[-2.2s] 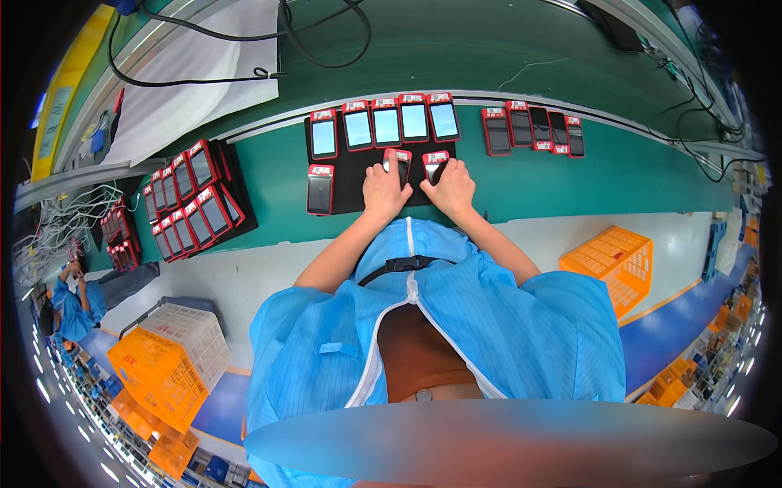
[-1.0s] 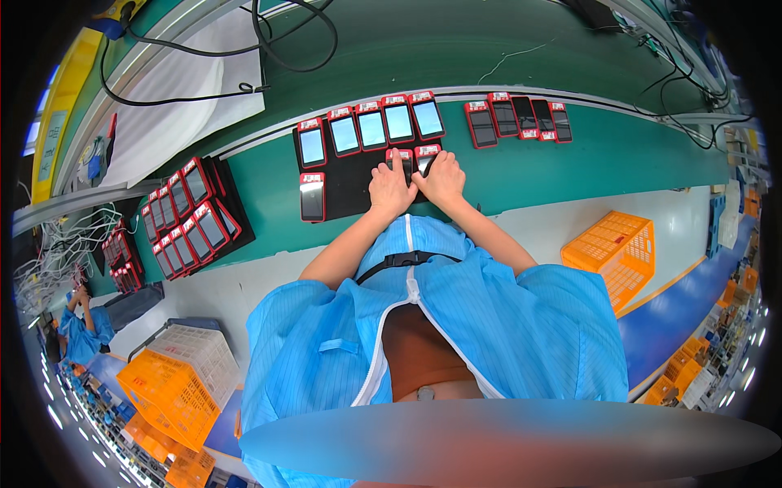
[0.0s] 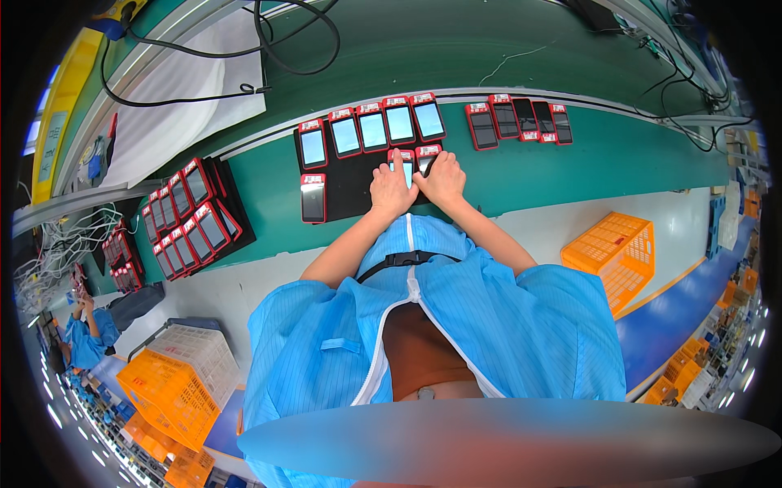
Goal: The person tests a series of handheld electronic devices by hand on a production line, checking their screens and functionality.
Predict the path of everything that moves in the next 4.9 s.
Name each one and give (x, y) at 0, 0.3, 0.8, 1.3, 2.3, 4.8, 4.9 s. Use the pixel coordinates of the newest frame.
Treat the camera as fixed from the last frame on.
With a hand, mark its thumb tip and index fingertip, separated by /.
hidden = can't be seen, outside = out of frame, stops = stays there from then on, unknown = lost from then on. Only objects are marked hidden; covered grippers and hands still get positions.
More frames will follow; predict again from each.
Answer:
red handheld terminal: (313, 199) (313, 199) (315, 195) (323, 193) (333, 189) hidden hidden
left hand: (418, 181)/(393, 150) (417, 182)/(392, 149) (333, 196)/(305, 183) (337, 200)/(311, 189) (347, 197)/(317, 181) unknown

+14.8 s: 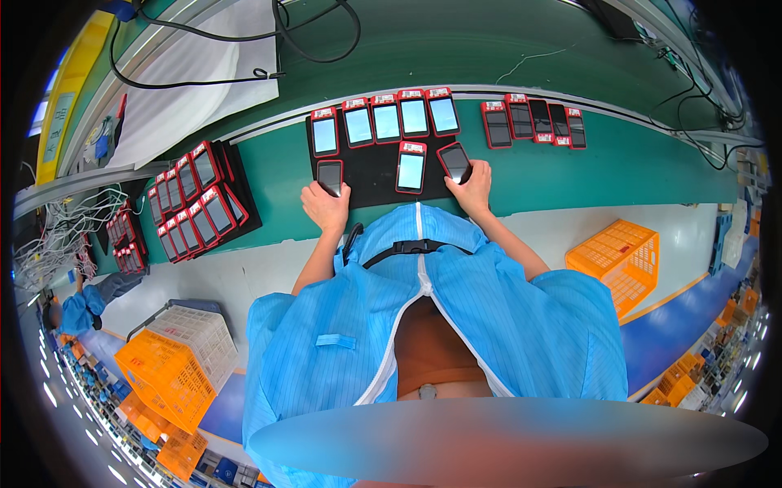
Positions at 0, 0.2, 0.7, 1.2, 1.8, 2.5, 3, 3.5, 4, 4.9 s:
red handheld terminal: (457, 165) (456, 164) (456, 164) (456, 164) (456, 164) (444, 161) (444, 160) (442, 161) (441, 169) (492, 148)
red handheld terminal: (329, 181) (329, 180) (329, 181) (329, 181) (329, 182) (325, 181) (325, 179) (324, 180) (328, 187) (460, 155)
left hand: (344, 185)/(318, 184) (344, 185)/(318, 184) (344, 186)/(319, 185) (344, 186)/(318, 184) (344, 185)/(317, 183) (339, 182)/(313, 182) (341, 181)/(314, 179) (340, 182)/(313, 180) (338, 187)/(317, 187) (463, 170)/(442, 154)
right hand: (448, 179)/(469, 161) (448, 179)/(469, 161) (448, 179)/(469, 162) (448, 178)/(469, 162) (447, 178)/(470, 161) (436, 173)/(459, 161) (435, 172)/(459, 161) (434, 172)/(459, 161) (432, 175)/(455, 169) (482, 156)/(504, 153)

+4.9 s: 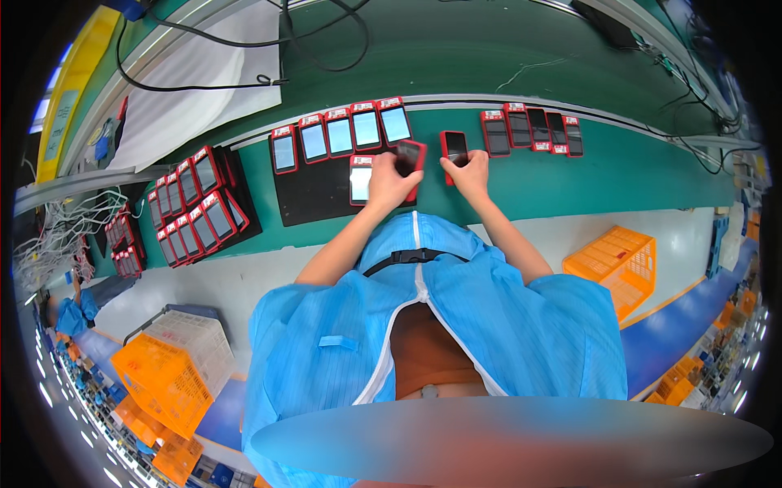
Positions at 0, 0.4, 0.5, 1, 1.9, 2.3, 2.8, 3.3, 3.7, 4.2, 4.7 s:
red handheld terminal: (362, 181) (362, 181) (362, 181) (338, 186) (288, 198) stops
red handheld terminal: (455, 156) (472, 155) (470, 155) (470, 157) (470, 157) (461, 156) (449, 159) (454, 148) (453, 147) (461, 150) (466, 148)
red handheld terminal: (408, 162) (446, 153) (446, 153) (437, 151) stops
red handheld terminal: (495, 133) (495, 133) (495, 133) (495, 133) (496, 135) (485, 133) (487, 147) (494, 158) stops
left hand: (422, 177)/(404, 163) (451, 160)/(431, 147) (439, 163)/(423, 146) (351, 196)/(323, 174) (401, 183)/(398, 158) (473, 180)/(465, 150) (460, 171)/(440, 146) (462, 161)/(450, 134) (463, 161)/(451, 130) (465, 161)/(453, 130) (471, 160)/(458, 131)
right hand: (444, 164)/(467, 161) (464, 158)/(487, 158) (468, 159)/(487, 155) (488, 176)/(499, 168) (495, 155)/(512, 149) (475, 144)/(496, 123) (479, 164)/(495, 132) (482, 170)/(503, 146) (480, 169)/(500, 153) (473, 165)/(498, 149) (481, 164)/(503, 150)

